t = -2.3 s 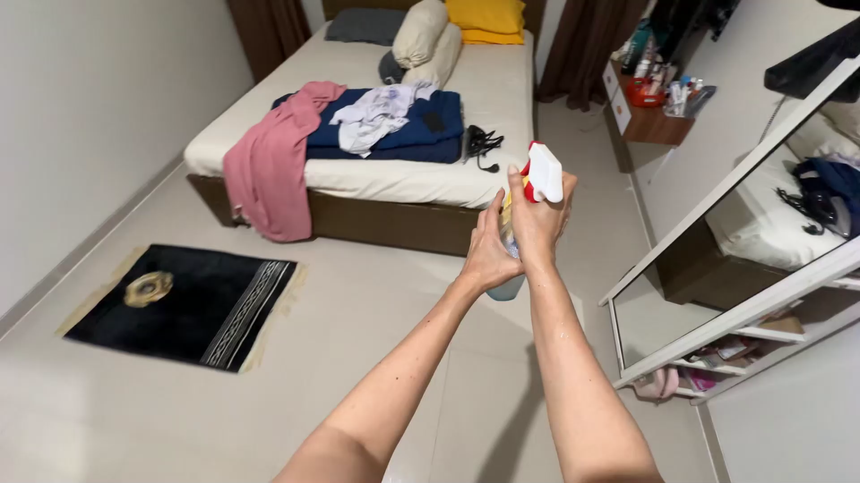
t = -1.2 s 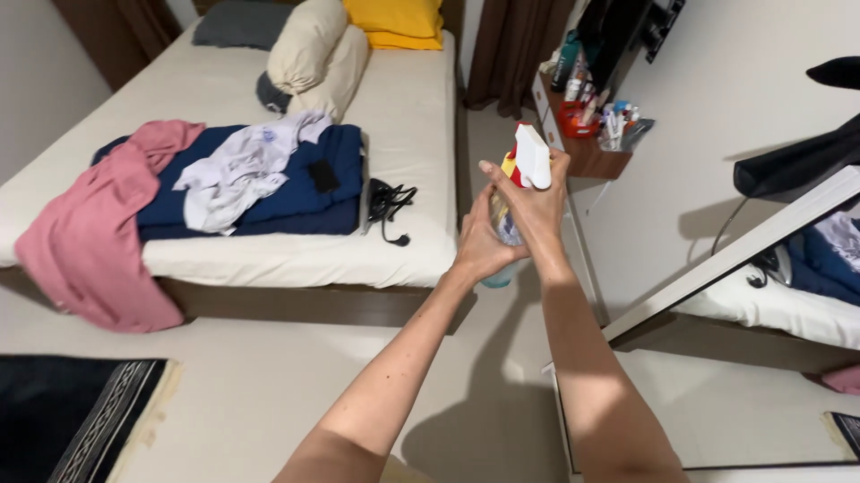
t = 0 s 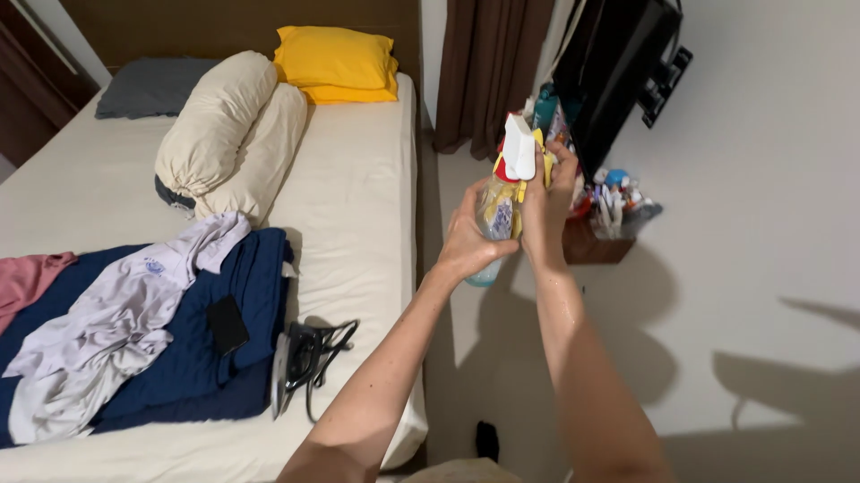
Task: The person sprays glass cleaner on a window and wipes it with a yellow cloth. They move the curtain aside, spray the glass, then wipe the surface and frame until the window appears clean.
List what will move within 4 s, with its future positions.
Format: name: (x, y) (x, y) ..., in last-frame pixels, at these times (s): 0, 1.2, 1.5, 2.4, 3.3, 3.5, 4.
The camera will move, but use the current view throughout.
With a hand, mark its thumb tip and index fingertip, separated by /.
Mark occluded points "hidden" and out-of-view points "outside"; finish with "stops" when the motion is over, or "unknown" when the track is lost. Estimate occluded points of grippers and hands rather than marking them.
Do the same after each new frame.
clear spray bottle with red and white trigger: (500, 209) (515, 48) (491, 8) outside outside outside outside
yellow cloth: (532, 174) (531, 25) outside outside outside outside outside
brown curtain: (489, 70) (489, 70) (489, 70) (489, 70) (489, 70) (489, 70) outside
left hand: (516, 245)/(490, 180) (529, 66)/(509, 33) (501, 22)/outside outside outside outside outside
right hand: (540, 154)/(544, 144) (537, 1)/(525, 18) outside outside outside outside outside

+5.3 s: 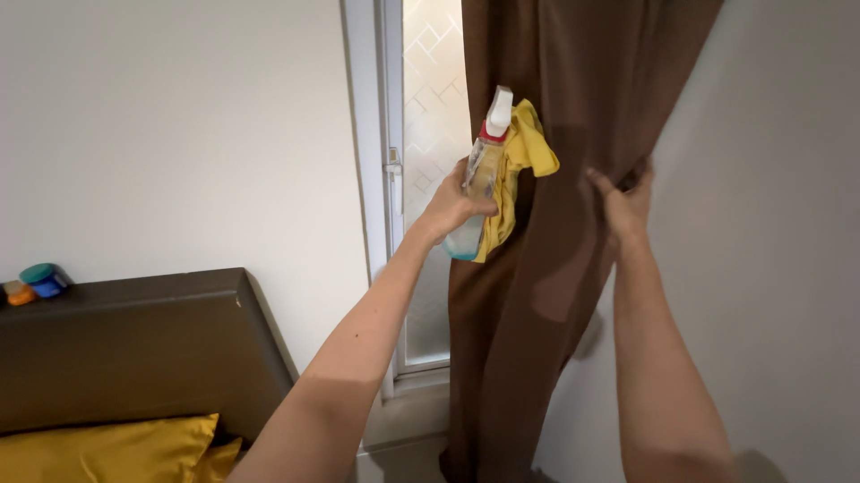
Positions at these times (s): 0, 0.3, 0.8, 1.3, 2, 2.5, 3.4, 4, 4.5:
clear spray bottle with red and white trigger: (480, 180) (504, 167) (542, 164) (540, 162) (541, 163) (573, 153) (570, 157) stops
yellow cloth: (517, 168) (540, 157) (579, 152) (577, 148) (578, 155) (616, 141) (609, 147) (606, 149) (601, 151)
brown curtain: (558, 215) (538, 227) (538, 240) (551, 242) (550, 256) (564, 255) (552, 263) (544, 267) (542, 273)
left hand: (493, 210)/(475, 157) (518, 194)/(506, 148) (555, 194)/(545, 139) (551, 191)/(536, 139) (551, 190)/(548, 155) (582, 181)/(581, 142) (584, 188)/(575, 137) (585, 189)/(580, 140) (578, 191)/(576, 147)
right hand: (590, 172)/(645, 150) (570, 204)/(624, 176) (585, 199)/(566, 192) (592, 190)/(571, 188) (591, 193)/(570, 188) (604, 184)/(588, 180) (589, 190)/(570, 184) (598, 220)/(592, 221) (580, 249)/(572, 245)

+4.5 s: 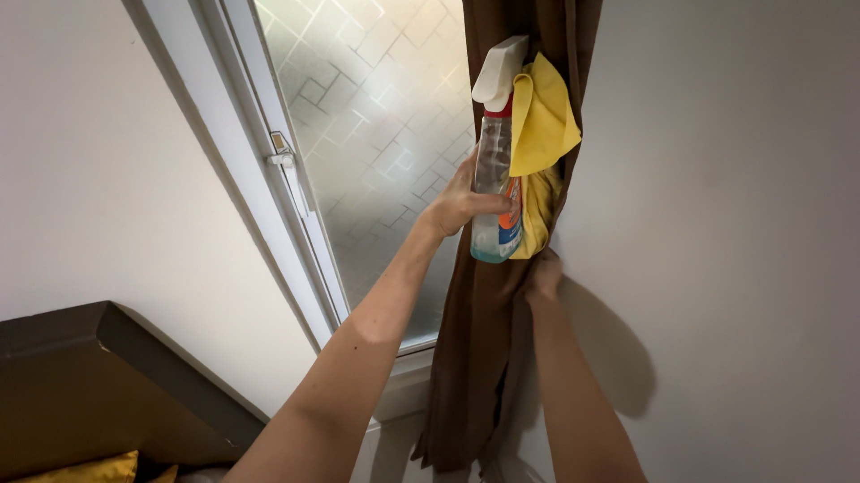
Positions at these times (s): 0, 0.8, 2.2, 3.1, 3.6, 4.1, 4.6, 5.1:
clear spray bottle with red and white trigger: (494, 158) (501, 167) (494, 160) (494, 152) (476, 165) (479, 176) (474, 176) (473, 182)
yellow cloth: (540, 148) (550, 156) (540, 150) (536, 133) (515, 138) (521, 148) (512, 147) (512, 153)
brown curtain: (503, 262) (505, 269) (503, 260) (502, 262) (485, 277) (486, 286) (504, 282) (499, 288)
brown fabric curtain tieback: hidden hidden (478, 277) (554, 215) (536, 229) (527, 245) (520, 245) (518, 243)
left hand: (510, 207)/(511, 139) (511, 216)/(514, 148) (515, 206)/(488, 123) (520, 195)/(474, 122) (507, 201)/(463, 132) (510, 215)/(466, 142) (503, 215)/(464, 143) (502, 220)/(477, 148)
right hand: (538, 244)/(530, 238) (526, 218)/(509, 214) (440, 278)/(465, 276) (594, 256)/(599, 211) (566, 230)/(570, 208) (559, 213)/(548, 217) (556, 204)/(561, 202) (550, 194)/(556, 192)

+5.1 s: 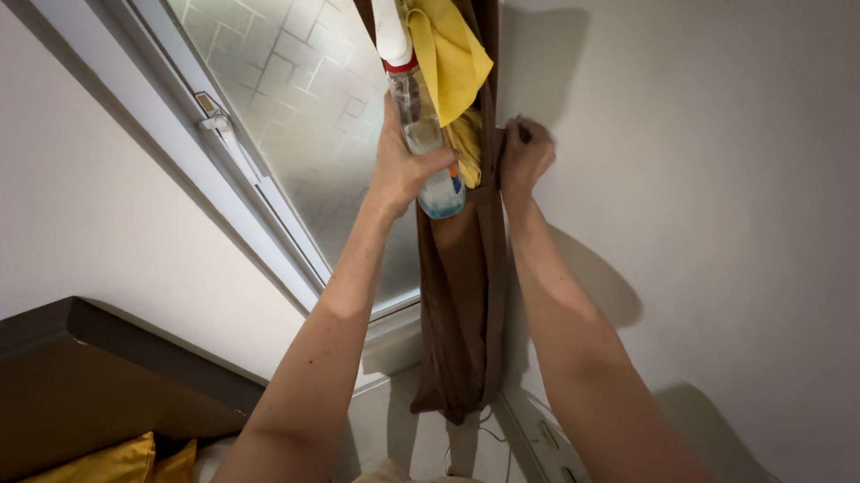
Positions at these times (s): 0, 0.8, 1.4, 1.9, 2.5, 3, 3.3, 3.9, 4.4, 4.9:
clear spray bottle with red and white trigger: (418, 117) (414, 124) (376, 178) (358, 193) (236, 18) (138, 109) (100, 133) (23, 137) outside outside
yellow cloth: (454, 78) (442, 87) (354, 124) (326, 154) outside outside outside (3, 87) outside outside
brown curtain: (460, 225) (456, 229) (437, 211) (438, 149) (480, 143) (413, 88) (388, 184) stops
brown fabric curtain tieback: (489, 181) (429, 180) stops
left hand: (453, 154)/(418, 78) (449, 167)/(411, 85) (408, 204)/(369, 125) (391, 226)/(372, 153) (236, 32)/outside (172, 111)/(112, 42) (114, 138)/(87, 53) (81, 183)/(6, 100) outside outside
right hand: (512, 124)/(520, 121) (519, 119)/(523, 123) (396, 142)/(412, 60) outside outside (277, 9)/outside outside (153, 91)/(173, 65) (32, 295)/(24, 251) outside

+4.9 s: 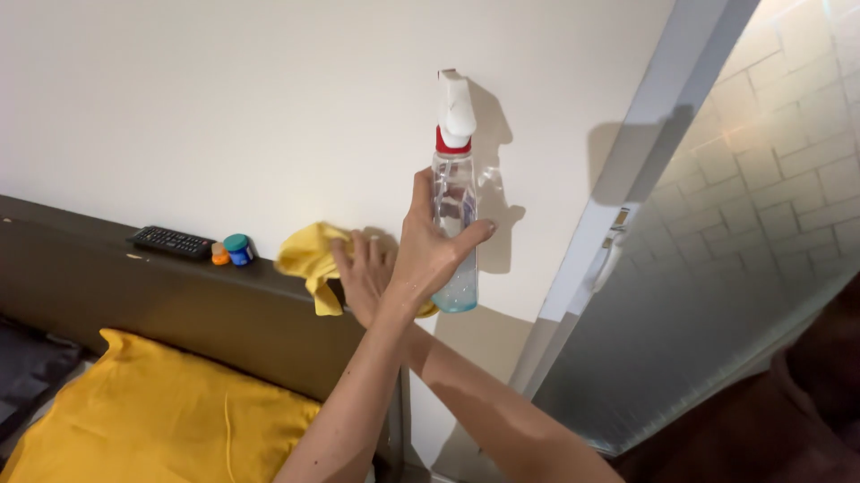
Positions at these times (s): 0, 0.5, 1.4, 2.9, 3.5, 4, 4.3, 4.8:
clear spray bottle with red and white trigger: (454, 201) (448, 205) (653, 207) (836, 147) (779, 132) outside outside outside
yellow cloth: (327, 262) (324, 284) (347, 289) stops
brown curtain: (793, 416) (793, 416) (793, 416) (793, 416) outside outside hidden hidden
left hand: (492, 227)/(451, 173) (453, 193)/(448, 179) (652, 201)/(662, 187) outside outside outside outside (782, 156)/(759, 80)
right hand: (354, 270)/(338, 241) (355, 299)/(329, 269) (738, 210)/(734, 163) outside (808, 24)/(801, 43) outside outside outside

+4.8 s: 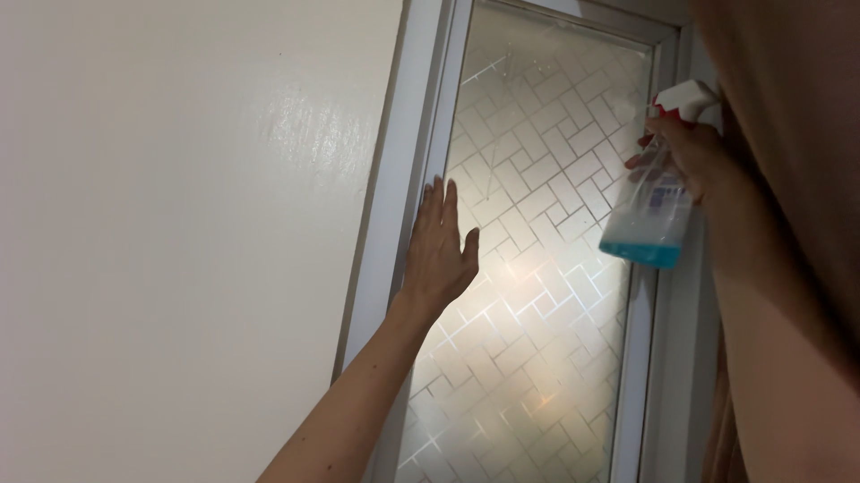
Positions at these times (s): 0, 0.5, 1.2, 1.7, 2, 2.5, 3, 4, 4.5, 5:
clear spray bottle with red and white trigger: (658, 182) (621, 181) (646, 241) (659, 243) (625, 256) (606, 257) (535, 319) (537, 441) (538, 465) outside
brown curtain: (795, 174) (795, 174) (795, 174) (795, 174) (795, 174) (764, 276) (682, 351) (660, 373) (650, 381) (650, 381)
left hand: (476, 232)/(446, 183) (481, 252)/(460, 201) (476, 250)/(454, 193) (460, 228)/(437, 167) (456, 241)/(437, 181) (815, 283)/(743, 167) (764, 293)/(714, 187) (663, 407)/(606, 292) (453, 463)/(422, 415) outside/(445, 440)
right hand: (649, 123)/(644, 136) (602, 120)/(594, 130) (621, 187)/(610, 174) (630, 197)/(625, 179) (591, 216)/(589, 208) (579, 224)/(572, 205) (513, 332)/(505, 319) (512, 427)/(507, 406) (503, 443)/(493, 426) (521, 461)/(516, 449)

